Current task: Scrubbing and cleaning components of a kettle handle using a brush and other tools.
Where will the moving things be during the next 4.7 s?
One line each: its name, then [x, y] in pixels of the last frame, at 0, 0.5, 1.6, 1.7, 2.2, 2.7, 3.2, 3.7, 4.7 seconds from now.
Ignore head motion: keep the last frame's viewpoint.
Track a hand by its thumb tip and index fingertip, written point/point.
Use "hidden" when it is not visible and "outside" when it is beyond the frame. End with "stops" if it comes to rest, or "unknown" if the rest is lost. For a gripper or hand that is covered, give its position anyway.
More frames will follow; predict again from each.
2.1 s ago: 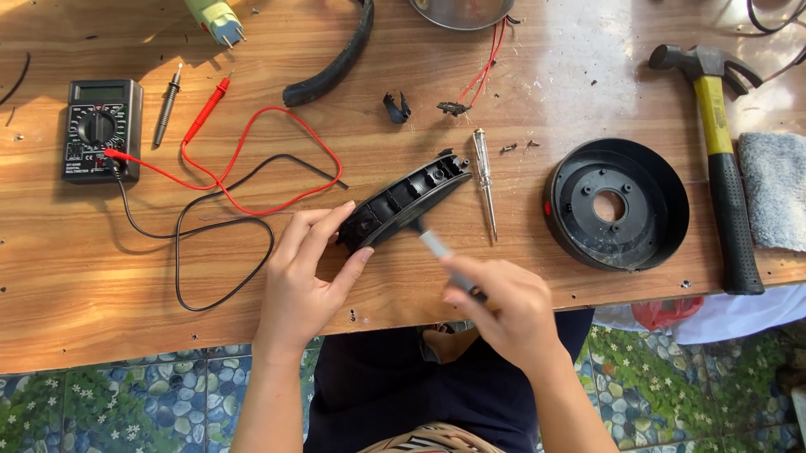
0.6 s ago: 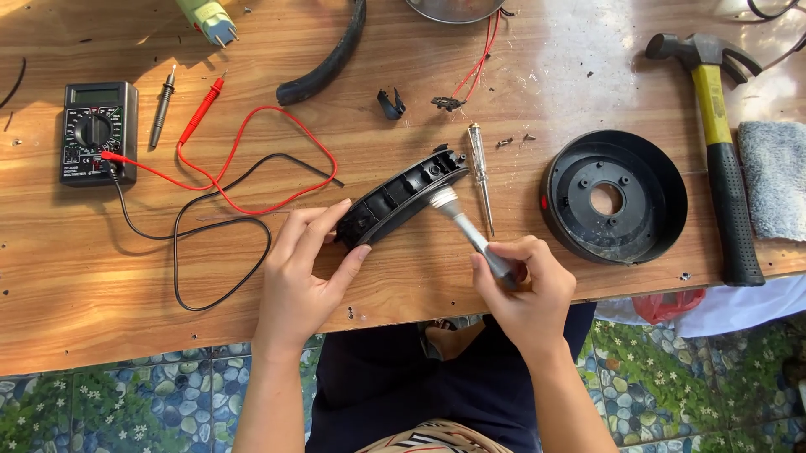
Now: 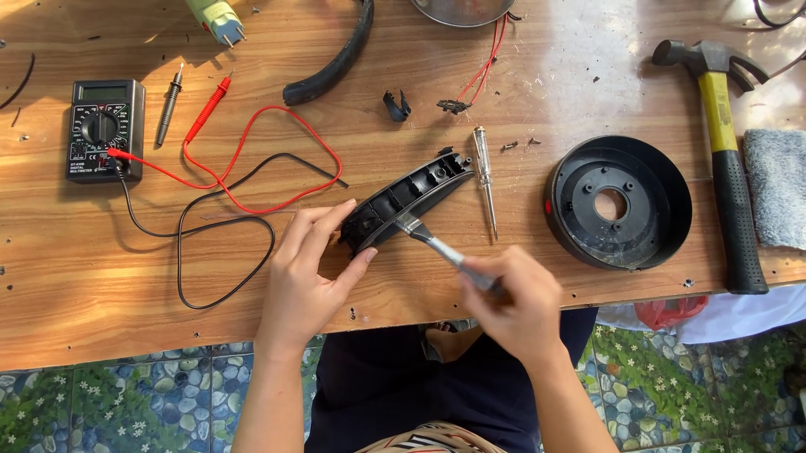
small paintbrush with grey handle: [442, 249] [453, 247] [468, 238] [440, 269] [453, 264] [446, 271] [431, 282] [442, 284] [454, 262]
right hand: [469, 266]/[475, 261] [472, 270]/[473, 265] [466, 277]/[487, 292] [469, 282]/[496, 305] [483, 294]/[488, 294] [470, 295]/[486, 311] [460, 305]/[473, 314] [473, 311]/[478, 309] [472, 287]/[486, 297]

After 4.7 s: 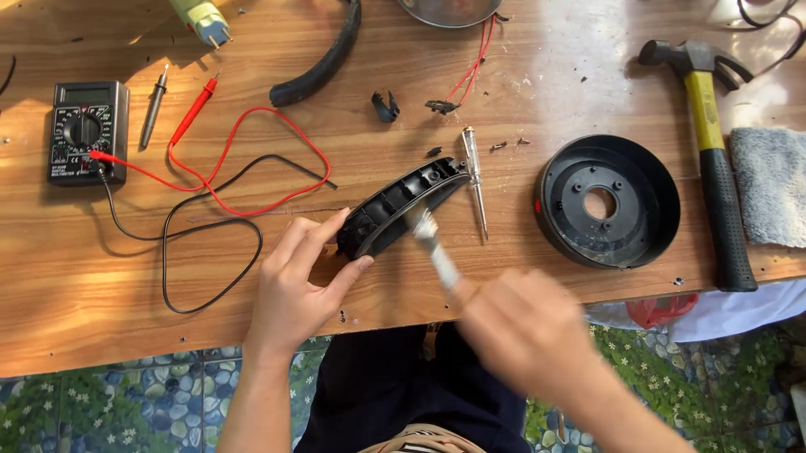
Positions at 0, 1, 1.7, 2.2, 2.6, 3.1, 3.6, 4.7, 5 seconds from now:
small paintbrush with grey handle: [442, 262] [438, 257] [432, 282] [431, 287] [453, 270] [451, 270] [428, 279] [451, 244] [463, 228]
right hand: [461, 287]/[474, 297] [458, 279]/[465, 273] [463, 295]/[467, 294] [466, 303]/[468, 295] [454, 308]/[472, 316] [455, 301]/[471, 306] [463, 287]/[474, 296] [470, 264]/[489, 275] [465, 266]/[484, 280]

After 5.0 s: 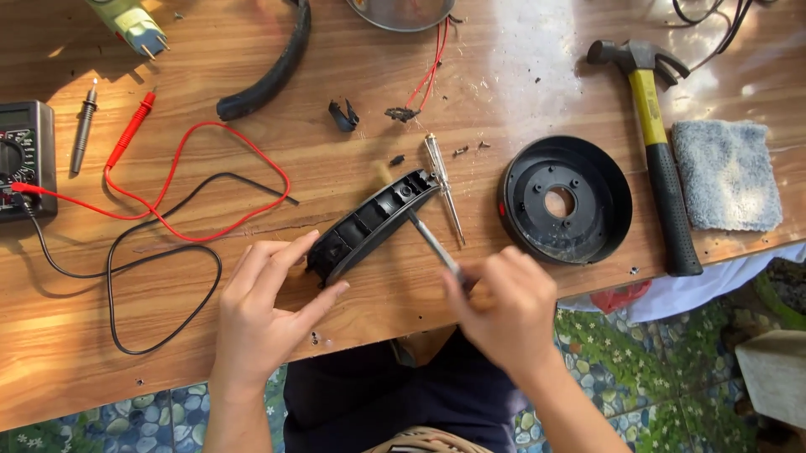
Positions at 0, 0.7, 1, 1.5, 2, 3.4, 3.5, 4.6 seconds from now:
small paintbrush with grey handle: [431, 239] [423, 246] [417, 243] [378, 269] [416, 240] [394, 265] [420, 238] [428, 237]
left hand: [342, 281]/[313, 236] [348, 286]/[311, 230] [342, 281]/[316, 238] [344, 288]/[323, 260] stops
right hand: [435, 277]/[455, 289] [440, 279]/[464, 296] [425, 282]/[442, 292] [421, 285]/[440, 298] [420, 285]/[440, 302] [425, 282]/[449, 296] stops

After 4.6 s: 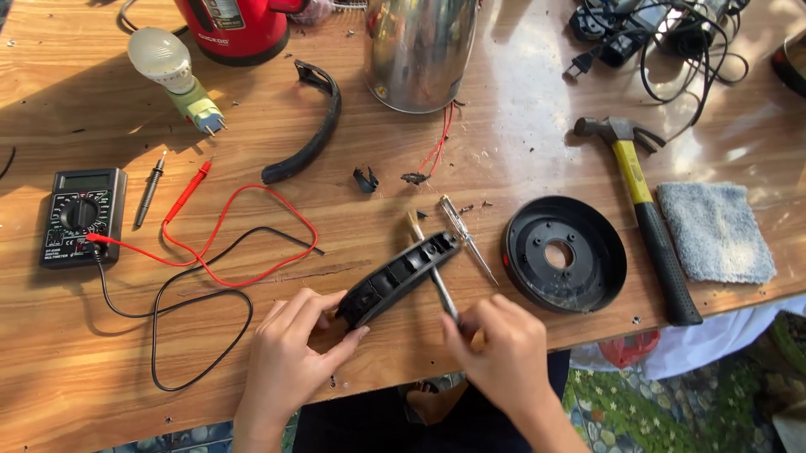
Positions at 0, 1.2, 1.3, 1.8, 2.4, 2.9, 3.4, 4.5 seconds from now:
small paintbrush with grey handle: [438, 282] [425, 298] [418, 295] [434, 298] [436, 297] [405, 312] [436, 293] [426, 328]
right hand: [438, 325]/[456, 341] [435, 326]/[461, 344] [440, 321]/[465, 338] [438, 328]/[462, 345] [438, 329]/[463, 348] [440, 329]/[463, 345] [437, 337]/[462, 354] [442, 362]/[450, 356]

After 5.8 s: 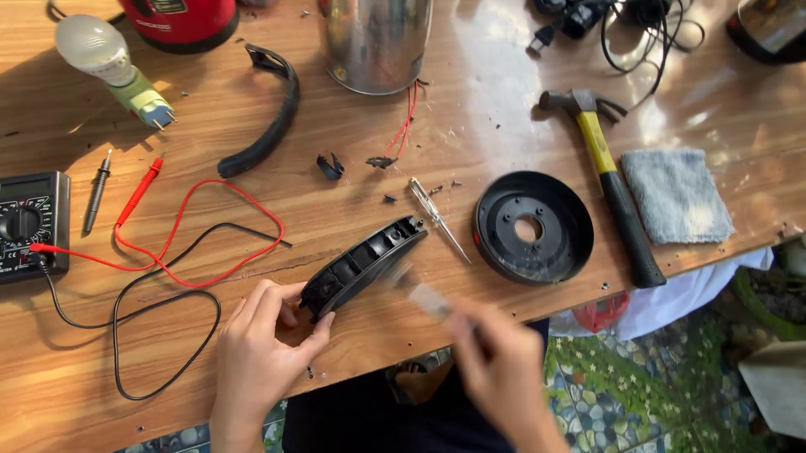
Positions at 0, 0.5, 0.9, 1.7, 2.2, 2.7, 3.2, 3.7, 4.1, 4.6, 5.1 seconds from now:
small paintbrush with grey handle: [432, 302] [444, 287] [406, 305] [421, 326] [409, 320] [400, 279] [388, 274] [402, 285] [405, 281] [382, 287] [412, 291]
left hand: [326, 315]/[310, 297] [327, 317]/[305, 297] outside [498, 409]/[498, 402] [459, 416]/[442, 418] [445, 382]/[445, 413] [399, 442]/[409, 412] outside/[412, 413] outside/[398, 438] [398, 446]/[354, 440] [382, 384]/[347, 372]
right hand: [451, 329]/[449, 307] [447, 333]/[447, 315] [424, 342]/[427, 316] [435, 352]/[436, 319] [436, 346]/[431, 317] [414, 301]/[413, 281] [405, 281]/[405, 265] [421, 295]/[421, 277] [429, 298]/[430, 279] [399, 298]/[404, 285] [428, 322]/[427, 317]

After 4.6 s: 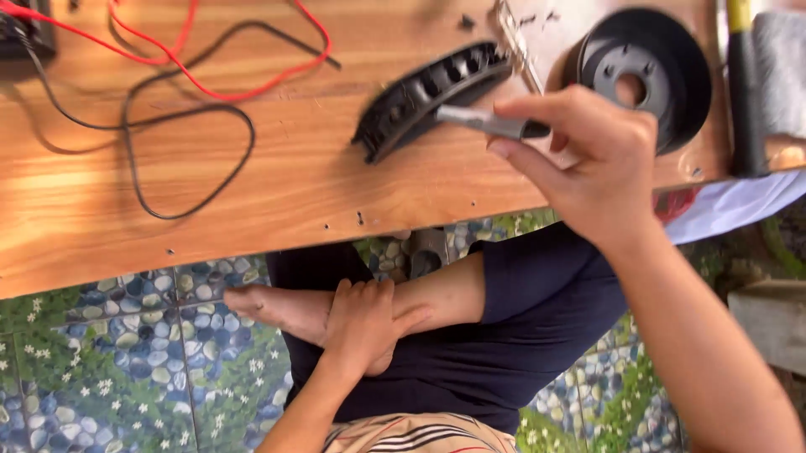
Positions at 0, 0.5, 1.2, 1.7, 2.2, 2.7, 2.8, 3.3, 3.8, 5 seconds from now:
small paintbrush with grey handle: [472, 118] [504, 131] [510, 152] [491, 171] [486, 168] [501, 154] [501, 151] [510, 158] [510, 160] [533, 142]
left hand: [431, 312]/[385, 304] [416, 256]/[376, 244] [465, 339]/[470, 305] [401, 151]/[370, 96] [395, 161]/[371, 113] [388, 158]/[368, 113] [390, 157]/[370, 112] [394, 155]/[376, 109] stops
right hand: [490, 135]/[503, 115] [516, 170]/[521, 162] [533, 181]/[541, 173] [528, 197]/[533, 191] [519, 196]/[524, 187] [514, 187]/[525, 182] [497, 201]/[506, 194] [520, 202]/[513, 189] [515, 215]/[515, 188] [519, 204]/[518, 204]

